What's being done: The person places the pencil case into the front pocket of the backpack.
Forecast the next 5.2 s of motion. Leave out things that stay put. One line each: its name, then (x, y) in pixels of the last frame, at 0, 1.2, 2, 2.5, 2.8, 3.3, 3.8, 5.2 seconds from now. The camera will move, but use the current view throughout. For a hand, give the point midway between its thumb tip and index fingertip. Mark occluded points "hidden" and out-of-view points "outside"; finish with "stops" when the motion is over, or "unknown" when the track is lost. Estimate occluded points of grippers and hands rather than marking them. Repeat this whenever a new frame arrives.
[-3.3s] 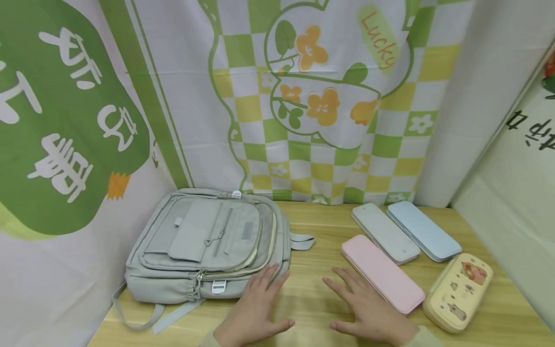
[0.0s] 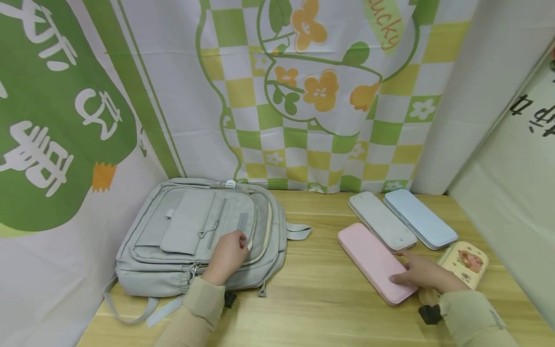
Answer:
pink pencil case: (377, 262) hidden (353, 257) (348, 250) (340, 247) (310, 239) (277, 227) (229, 231)
left hand: (249, 243) (247, 241) (244, 236) (228, 224) (217, 221) (203, 216) (202, 219) (216, 223)

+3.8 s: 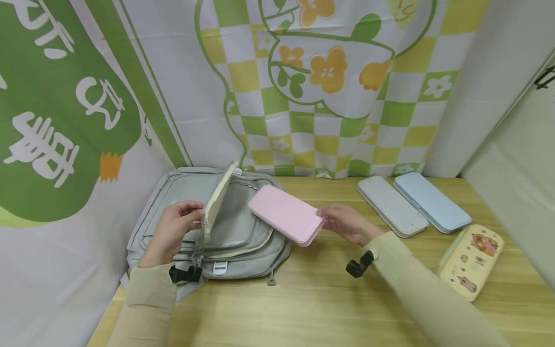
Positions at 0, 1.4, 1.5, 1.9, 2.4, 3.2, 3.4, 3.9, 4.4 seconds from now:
pink pencil case: (285, 215) (237, 220) (235, 222) stops
left hand: (210, 208) (223, 212) (224, 213) (224, 214) stops
right hand: (319, 216) (252, 207) (249, 208) (247, 208) (239, 211) (260, 201) (269, 201) (301, 198) (349, 197)

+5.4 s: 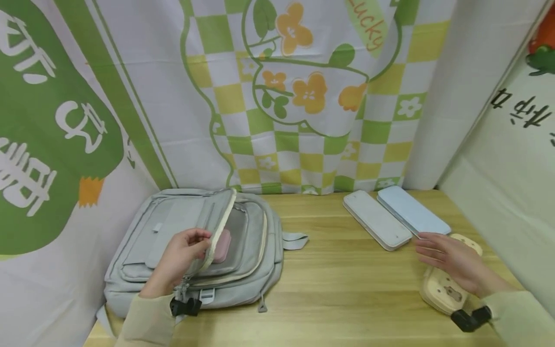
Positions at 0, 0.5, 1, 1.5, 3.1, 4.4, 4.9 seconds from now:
yellow cartoon pencil case: (448, 283) (448, 283) (448, 283) (452, 267) (461, 261) (434, 231) (387, 222)
right hand: (424, 235) (459, 261) (475, 283) (465, 282) (475, 286) (446, 260) (400, 248)

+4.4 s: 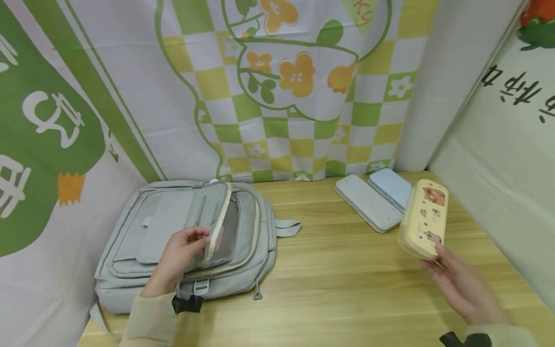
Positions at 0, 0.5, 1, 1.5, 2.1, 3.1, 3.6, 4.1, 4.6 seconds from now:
yellow cartoon pencil case: (425, 219) (379, 210) (336, 214) (289, 213) (258, 212) (240, 208) (239, 207) (236, 204) (230, 204)
right hand: (436, 243) (392, 232) (363, 228) (319, 215) (287, 207) (267, 198) (273, 202) (264, 198) (246, 198)

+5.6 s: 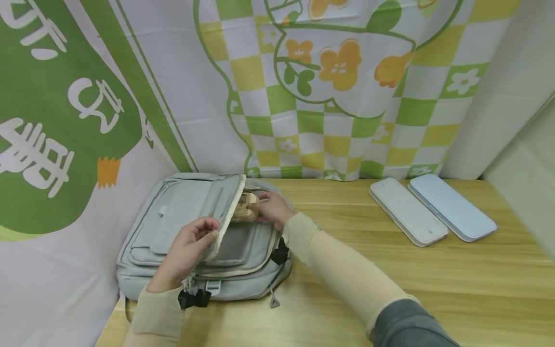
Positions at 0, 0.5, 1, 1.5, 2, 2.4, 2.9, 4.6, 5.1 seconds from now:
yellow cartoon pencil case: (245, 207) (242, 213) (240, 216) stops
right hand: (255, 202) (247, 210) (246, 209) (278, 210) (320, 205) (356, 204) (404, 199) (439, 231) (439, 226)

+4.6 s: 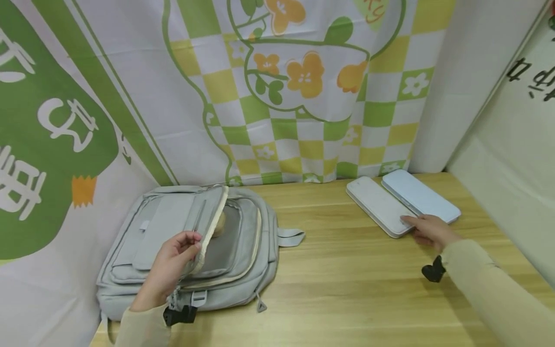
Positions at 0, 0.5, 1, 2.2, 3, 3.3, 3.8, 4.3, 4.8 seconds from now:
pale grey pencil case: (382, 205) (378, 205) (376, 205) (350, 211) (305, 214) (285, 218) (251, 230) (236, 239) (225, 241)
right hand: (409, 222) (410, 218) (413, 217) (386, 217) (343, 215) (323, 218) (290, 224) (274, 229) (259, 227)

